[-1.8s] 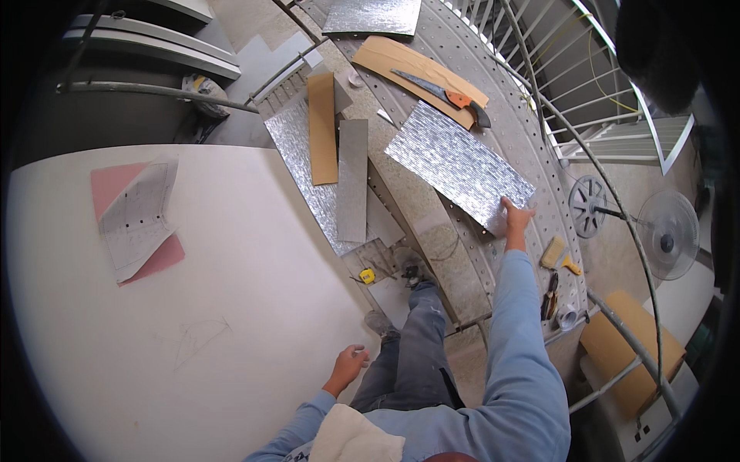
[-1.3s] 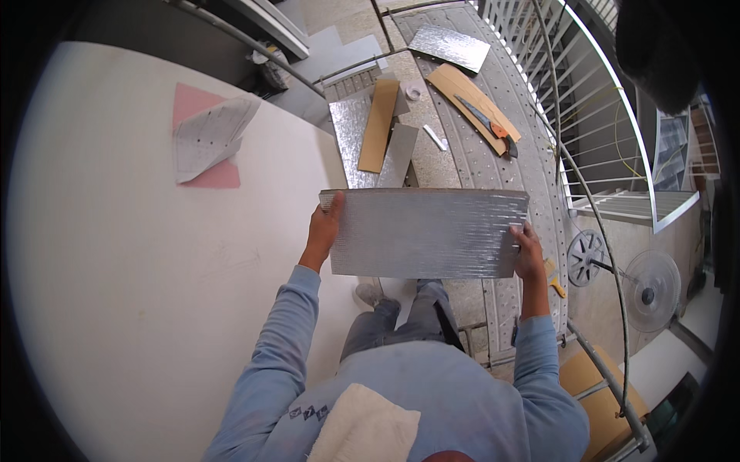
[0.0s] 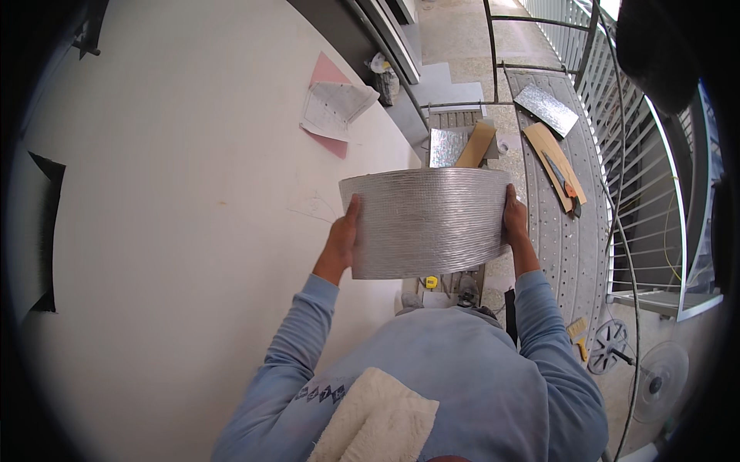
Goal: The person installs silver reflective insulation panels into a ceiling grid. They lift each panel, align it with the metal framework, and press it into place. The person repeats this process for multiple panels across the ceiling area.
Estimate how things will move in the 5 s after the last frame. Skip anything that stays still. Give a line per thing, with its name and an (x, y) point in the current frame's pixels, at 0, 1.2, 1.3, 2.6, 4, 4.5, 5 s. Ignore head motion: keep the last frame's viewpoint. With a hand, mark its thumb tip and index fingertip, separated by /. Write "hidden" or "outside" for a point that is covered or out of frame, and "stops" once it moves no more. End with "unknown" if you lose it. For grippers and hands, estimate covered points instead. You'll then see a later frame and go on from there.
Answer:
silver foil-faced insulation panel: (430, 222) (413, 248) (413, 221) (441, 298) (439, 278) (449, 238) (439, 220)
left hand: (354, 195)/(370, 207) (382, 215)/(369, 215) (354, 195)/(339, 197) (410, 268)/(422, 280) (406, 232)/(415, 262) (366, 225)/(357, 230) (362, 215)/(387, 227)
right hand: (508, 188)/(492, 204) (408, 200)/(421, 194) (421, 181)/(433, 186) (419, 267)/(435, 270) (415, 239)/(435, 251) (514, 146)/(515, 173) (490, 171)/(482, 187)

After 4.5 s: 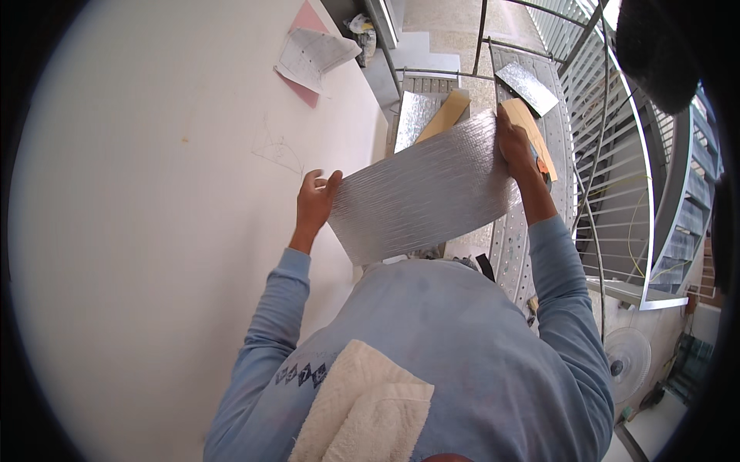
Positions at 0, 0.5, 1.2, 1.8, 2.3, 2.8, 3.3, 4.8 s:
silver foil-faced insulation panel: (423, 191) (413, 173) (373, 201) (367, 168) (376, 176) (361, 200) (367, 196) (341, 196)
left hand: (336, 170)/(325, 178) (334, 158)/(357, 175) (325, 159)/(329, 181) (291, 174)/(305, 186) (292, 169)/(308, 179) (303, 149)/(331, 165) (304, 150)/(325, 168) (315, 180)/(286, 187)
right hand: (499, 107)/(495, 135) (468, 131)/(457, 147) (382, 133)/(396, 151) (397, 109)/(401, 125) (406, 113)/(406, 135) (358, 124)/(373, 146) (358, 125)/(369, 146) (391, 126)/(387, 143)

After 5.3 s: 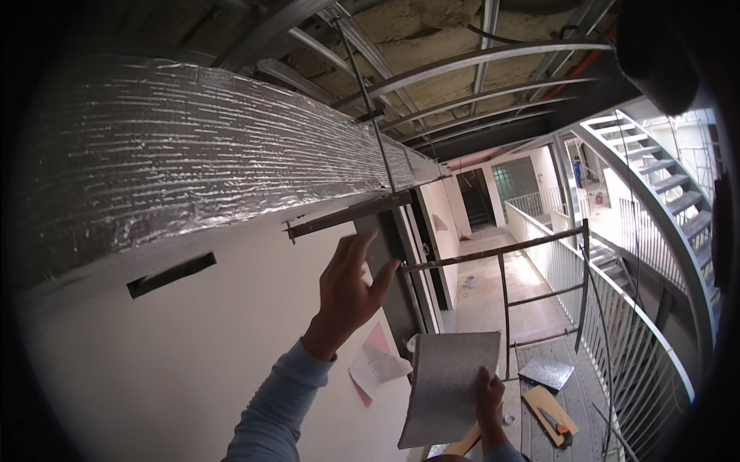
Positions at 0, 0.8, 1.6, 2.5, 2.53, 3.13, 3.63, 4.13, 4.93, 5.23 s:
silver foil-faced insulation panel: (451, 388) (527, 259) (479, 309) outside outside outside outside outside outside outside
left hand: (392, 263)/(373, 233) (413, 197)/(372, 175) (466, 313)/(417, 314) outside outside outside outside outside outside outside
right hand: (483, 369)/(480, 374) (544, 233)/(545, 245) (511, 289)/(504, 297) (253, 77)/(250, 119) (253, 75)/(250, 121) (240, 94)/(247, 115) (235, 103)/(241, 112) (247, 122)/(250, 124) (241, 115)/(249, 120) (235, 111)/(248, 125)

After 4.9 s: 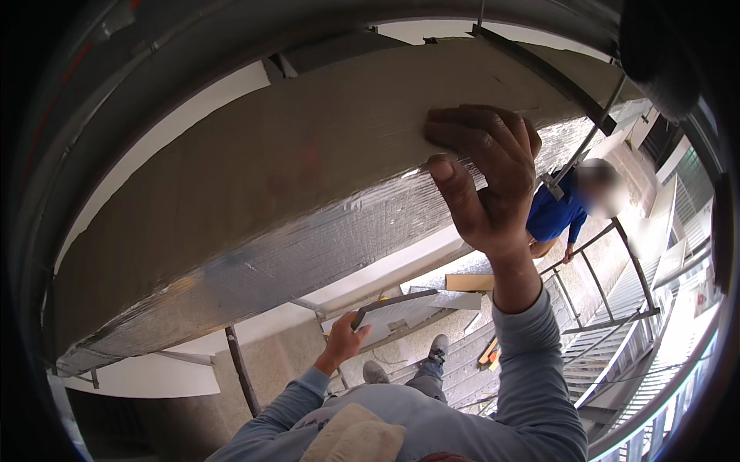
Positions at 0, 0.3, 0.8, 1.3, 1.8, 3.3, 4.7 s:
silver foil-faced insulation panel: (397, 312) (400, 313) (396, 319) (391, 314) (386, 322) (422, 333) (429, 328)
left hand: (370, 327)/(365, 318) (374, 328)/(367, 319) (369, 334)/(363, 326) (364, 329)/(357, 319) (361, 339)/(358, 329) (377, 320)/(364, 287) (392, 333)/(382, 325)
right hand: (422, 164)/(438, 139) (414, 173)/(434, 144) (416, 162)/(436, 140) (424, 148)/(434, 129) (430, 143)/(437, 128) (459, 347)/(459, 336) (451, 352)/(460, 341)

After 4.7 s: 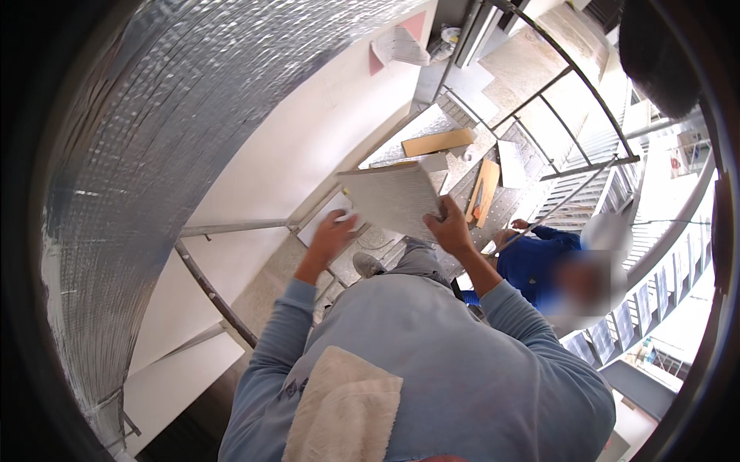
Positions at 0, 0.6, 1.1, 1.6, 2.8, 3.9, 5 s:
silver foil-faced insulation panel: (393, 200) (393, 225) (405, 202) (404, 192) (366, 202) (338, 187) (327, 209)
yellow-brown backing paper: hidden hidden hidden (417, 189) (487, 211) (524, 179) (387, 162)
left hand: (355, 218)/(343, 214) (401, 238)/(378, 200) (405, 252)/(401, 207) (403, 230)/(391, 209) (300, 176)/(305, 180) (228, 194)/(232, 194) (260, 203)/(259, 197)
right hand: (425, 219)/(432, 205) (412, 220)/(401, 215) (413, 209)/(407, 219) (412, 218)/(410, 227) (538, 186)/(535, 195) (594, 172)/(595, 175) (444, 199)/(455, 177)

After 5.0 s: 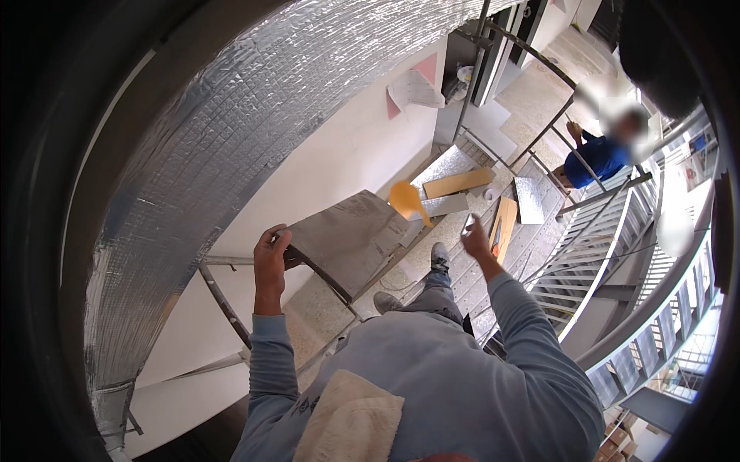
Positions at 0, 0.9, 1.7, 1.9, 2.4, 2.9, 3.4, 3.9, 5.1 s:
silver foil-faced insulation panel: (349, 240) (417, 257) (466, 226) (473, 225) (448, 223) (448, 246) (456, 212) (382, 220) (358, 218)
yellow-brown backing paper: (407, 200) (409, 225) (409, 225) (409, 225) (409, 225) (409, 225) (409, 225) (409, 225) hidden
left hand: (287, 232)/(286, 226) (317, 235)/(331, 241) (387, 254)/(368, 225) (388, 250)/(370, 220) (370, 252)/(347, 237) (349, 272)/(344, 276) (368, 312)/(369, 316) (365, 298)/(367, 296) (282, 278)/(274, 272)
right hand: (463, 235)/(472, 213) (501, 251)/(506, 237) (535, 254)/(539, 244) (542, 244)/(543, 234) (534, 244)/(535, 235) (524, 251)/(527, 238) (472, 230)/(472, 221) (413, 215)/(412, 203) (449, 171)/(449, 162)

